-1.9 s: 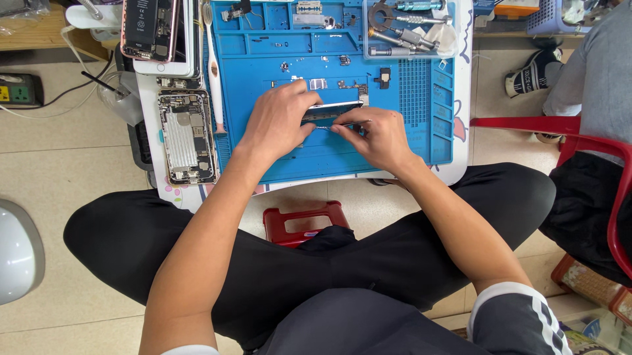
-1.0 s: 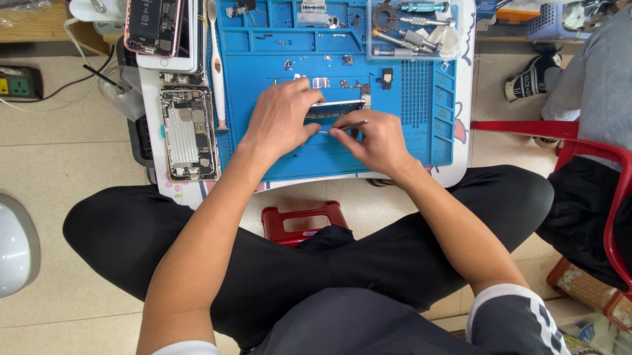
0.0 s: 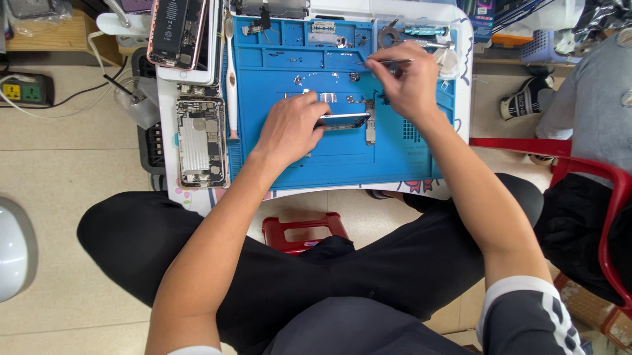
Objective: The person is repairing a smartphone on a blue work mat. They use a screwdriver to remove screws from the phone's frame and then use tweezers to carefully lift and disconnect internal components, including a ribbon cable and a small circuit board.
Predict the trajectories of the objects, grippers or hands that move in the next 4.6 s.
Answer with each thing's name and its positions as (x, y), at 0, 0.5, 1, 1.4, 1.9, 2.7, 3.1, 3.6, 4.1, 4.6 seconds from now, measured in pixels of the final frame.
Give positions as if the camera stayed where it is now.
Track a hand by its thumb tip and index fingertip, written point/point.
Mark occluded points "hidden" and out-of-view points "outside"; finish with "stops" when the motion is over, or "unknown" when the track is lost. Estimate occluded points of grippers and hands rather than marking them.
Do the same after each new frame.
silver phone housing frame: (338, 121) (337, 122) (336, 121) (336, 122) (336, 123) (337, 124) (338, 125) (340, 117) (332, 107) (329, 97)
curved metal tweezers: (388, 62) (375, 60) (377, 59) (385, 55) (458, 83) (437, 106) (431, 106) stops
left hand: (323, 125)/(327, 115) (327, 126)/(327, 115) (327, 128)/(327, 115) (328, 127)/(327, 115) (319, 127)/(325, 119) (313, 130)/(327, 119) (317, 129)/(328, 118) (329, 102)/(324, 75) (340, 122)/(328, 98) (321, 107)/(315, 114)
right hand: (368, 60)/(369, 59) (359, 57)/(361, 53) (360, 56)/(362, 53) (365, 53)/(366, 52) (453, 79)/(448, 72) (419, 86)/(419, 84) (363, 117)/(361, 118) (374, 104)/(375, 108) (363, 117)/(366, 125) (412, 83)/(416, 90)

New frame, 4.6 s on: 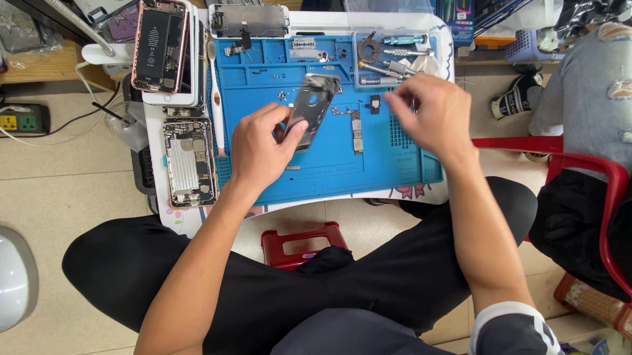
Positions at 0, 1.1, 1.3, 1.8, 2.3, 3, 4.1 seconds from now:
silver phone housing frame: (309, 111) (314, 135) (313, 137) (300, 137) (297, 137) (293, 139) (288, 140)
gray precision screwdriver: (397, 67) (416, 50) (394, 78) (311, 133) (307, 131) (303, 137) hidden
left hand: (302, 122)/(297, 129) (294, 144)/(299, 128) (289, 148)/(293, 127) (286, 146)/(286, 132) (285, 145)/(284, 132) (287, 145)/(293, 133) (285, 142)/(287, 145)
right hand: (391, 92)/(396, 99) (412, 48)/(414, 45) (397, 66)/(391, 73) (303, 130)/(308, 132) (300, 128)/(305, 130) (296, 137)/(299, 136) (293, 132)/(300, 135)

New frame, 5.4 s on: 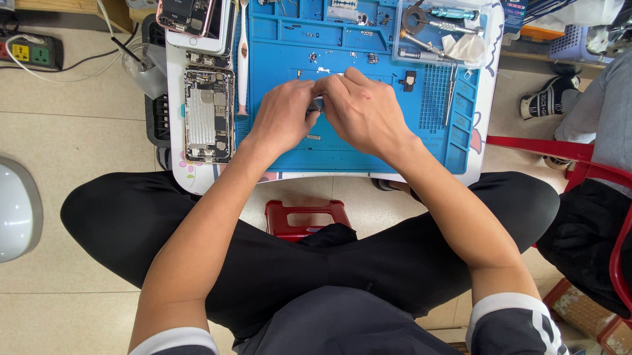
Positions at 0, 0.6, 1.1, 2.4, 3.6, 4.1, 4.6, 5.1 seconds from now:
silver phone housing frame: (317, 103) (318, 103) (320, 103) (327, 106) (336, 104) (335, 104) (341, 102) (343, 102)
gray precision screwdriver: hidden hidden hidden (335, 111) (345, 114) (343, 113) (383, 88) (443, 51)
left hand: (312, 107)/(314, 109) (312, 111)/(313, 104) (312, 112)/(316, 103) (325, 122)/(322, 98) (325, 115)/(325, 96) (328, 119)/(324, 98) (336, 120)/(325, 89) (339, 114)/(325, 82)
right hand: (329, 93)/(324, 91) (331, 91)/(325, 91) (329, 92)/(326, 90) (341, 95)/(337, 94) (354, 103)/(348, 104) (353, 104)/(350, 103) (396, 72)/(386, 74) (464, 36)/(451, 39)

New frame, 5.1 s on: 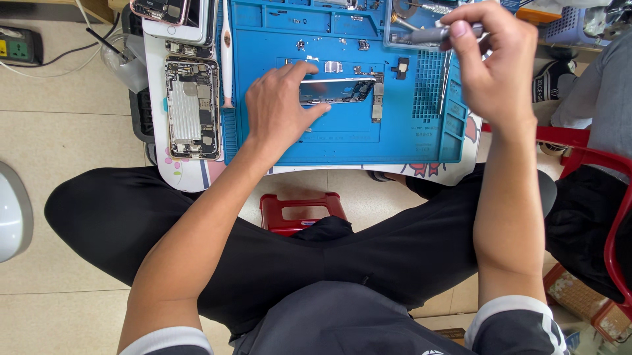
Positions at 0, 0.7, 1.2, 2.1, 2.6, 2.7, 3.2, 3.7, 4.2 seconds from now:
curved metal tweezers: (444, 83) (444, 83) (444, 83) (382, 126) (359, 117) (356, 116) (353, 116) (396, 81) (383, 16)
gray precision screwdriver: (434, 35) (445, 12) (436, 28) stops
left hand: (330, 105)/(315, 72) (319, 103)/(317, 82) (316, 101)/(316, 81) stops
right hand: (458, 19)/(444, 23) (465, 14)/(458, 4) (453, 33)/(453, 24) (370, 111)/(386, 97) (344, 115)/(340, 110) (342, 114)/(337, 109) (338, 116)/(336, 114) (358, 80)/(357, 80) (356, 15)/(356, 22)

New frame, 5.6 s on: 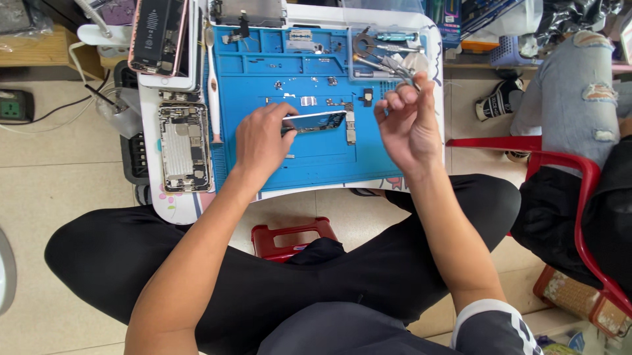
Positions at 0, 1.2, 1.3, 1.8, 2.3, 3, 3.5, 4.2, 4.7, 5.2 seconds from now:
silver phone housing frame: (313, 122) (309, 124) (319, 124) (304, 112) (304, 112) (304, 112) (304, 112) (304, 114) (313, 124) (311, 130)
curved metal tweezers: (400, 73) (345, 104) (342, 108) (314, 123) (297, 135) (311, 146) (321, 155) (384, 75) (391, 97) (338, 86)
left hand: (291, 134)/(295, 116) (323, 120)/(313, 103) (333, 121)/(334, 111) (334, 146)/(338, 144) (325, 154)/(330, 159) (319, 147)/(323, 157) (313, 138)/(314, 144) (288, 129)/(274, 98) (288, 136)/(280, 123) (268, 132)/(279, 134)
right hand: (432, 84)/(420, 75) (381, 96)/(339, 103) (373, 99)/(338, 107) (345, 133)/(318, 134) (339, 146)/(300, 149) (333, 141)/(301, 149) (333, 138)/(294, 149) (394, 88)/(386, 103) (371, 101)/(371, 93) (327, 91)/(327, 82)

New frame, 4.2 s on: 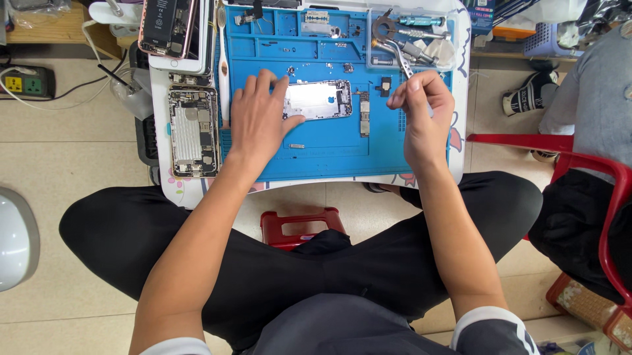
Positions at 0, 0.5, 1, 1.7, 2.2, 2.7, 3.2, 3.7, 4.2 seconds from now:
silver phone housing frame: (315, 101) (324, 112) (322, 119) (311, 119) stops
curved metal tweezers: (403, 62) (408, 88) (352, 73) (316, 68) stops
left hand: (298, 117)/(284, 83) (298, 124)/(289, 109) (277, 118)/(288, 121) (280, 119)/(288, 125) (285, 119)/(290, 123) (281, 118)/(288, 125) (289, 116)/(292, 120) (291, 115)/(292, 120) (281, 119)/(289, 124)
right hand: (412, 78)/(402, 94) (386, 90)/(387, 82) (339, 77)/(341, 67) (308, 66)/(305, 67) (307, 67)/(305, 72) (310, 67)/(312, 85) (310, 65)/(308, 68) (308, 66)/(308, 73) (310, 68)/(312, 86)

